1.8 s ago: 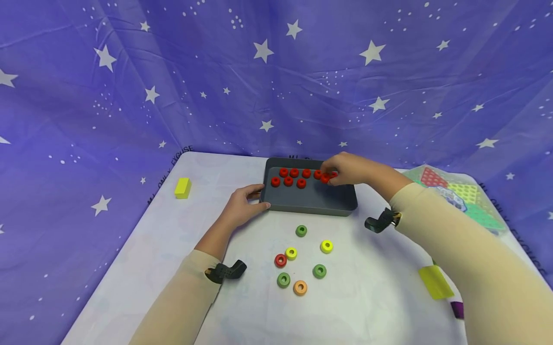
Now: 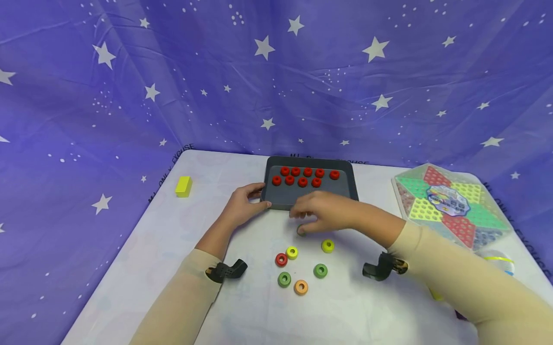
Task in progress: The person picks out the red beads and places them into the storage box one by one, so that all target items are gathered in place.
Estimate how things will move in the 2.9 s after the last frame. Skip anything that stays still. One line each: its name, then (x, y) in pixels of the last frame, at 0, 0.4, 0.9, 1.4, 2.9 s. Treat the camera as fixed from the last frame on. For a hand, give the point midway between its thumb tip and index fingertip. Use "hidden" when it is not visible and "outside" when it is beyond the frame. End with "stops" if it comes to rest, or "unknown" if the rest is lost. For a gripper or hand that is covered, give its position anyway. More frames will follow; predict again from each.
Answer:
red ring bead: (281, 259) (281, 259) (284, 258) (308, 217) (329, 182)
right hand: (296, 228) (286, 263) (283, 265) (310, 222) (330, 184)

